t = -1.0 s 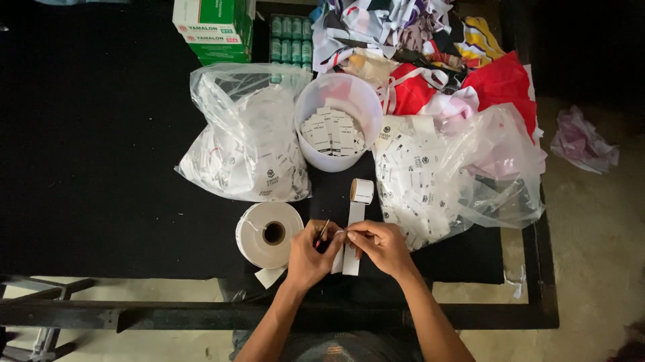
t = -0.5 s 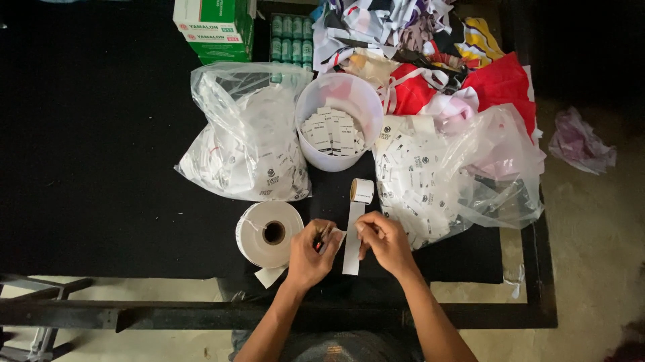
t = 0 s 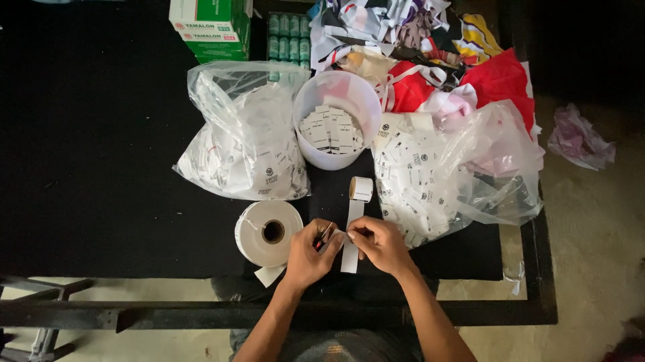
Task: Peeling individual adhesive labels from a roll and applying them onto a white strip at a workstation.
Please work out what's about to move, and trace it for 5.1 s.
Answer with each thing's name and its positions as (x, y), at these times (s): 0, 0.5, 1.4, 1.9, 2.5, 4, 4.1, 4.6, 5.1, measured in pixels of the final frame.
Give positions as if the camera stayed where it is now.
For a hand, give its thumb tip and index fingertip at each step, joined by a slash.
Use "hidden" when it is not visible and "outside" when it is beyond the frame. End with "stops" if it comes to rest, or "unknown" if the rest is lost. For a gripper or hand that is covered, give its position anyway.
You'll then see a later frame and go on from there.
left hand: (342, 234)/(330, 240) (336, 233)/(327, 241) (345, 240)/(333, 241) (341, 243)/(336, 241) (342, 244)/(337, 241) (341, 251)/(333, 248) (340, 252)/(333, 250) (340, 244)/(331, 246) (338, 239)/(328, 244)
right hand: (350, 232)/(344, 230) (363, 223)/(357, 231) (350, 233)/(347, 236) (348, 234)/(345, 236) (349, 236)/(347, 241) (353, 235)/(352, 242) (355, 232)/(354, 240) (368, 244)/(377, 261) (355, 271)/(352, 280)

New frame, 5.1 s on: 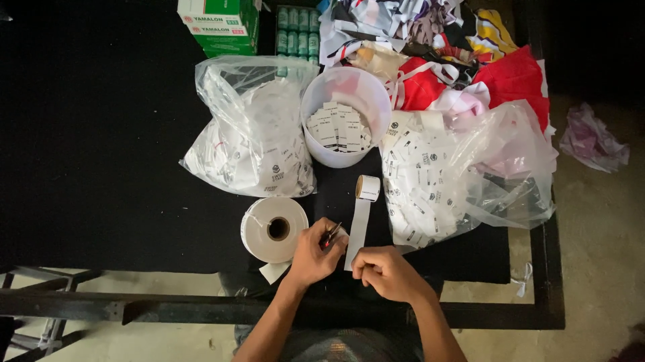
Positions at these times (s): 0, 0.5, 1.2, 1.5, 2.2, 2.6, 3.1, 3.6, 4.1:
small thread snips: (331, 234) (332, 234) (329, 234) (318, 234) (309, 233) (299, 222) (303, 226) (277, 219) (312, 231)
white label piece: (342, 234) (342, 234) (340, 234) (346, 235) (343, 236) (344, 243) (346, 245) (343, 249) (380, 214)
left hand: (344, 237)/(334, 242) (344, 238)/(334, 241) (345, 235)/(336, 241) (347, 234)/(318, 245) (348, 235)/(314, 241) (336, 220)/(310, 231) (346, 229)/(318, 239) (314, 210)/(292, 227) (339, 230)/(319, 238)
right hand: (361, 270)/(357, 279) (355, 272)/(352, 276) (361, 259)/(356, 258) (353, 259)/(350, 249) (347, 247)/(347, 247) (348, 253)/(353, 259) (350, 254)/(353, 259) (351, 258)/(358, 265) (386, 207)/(377, 201)

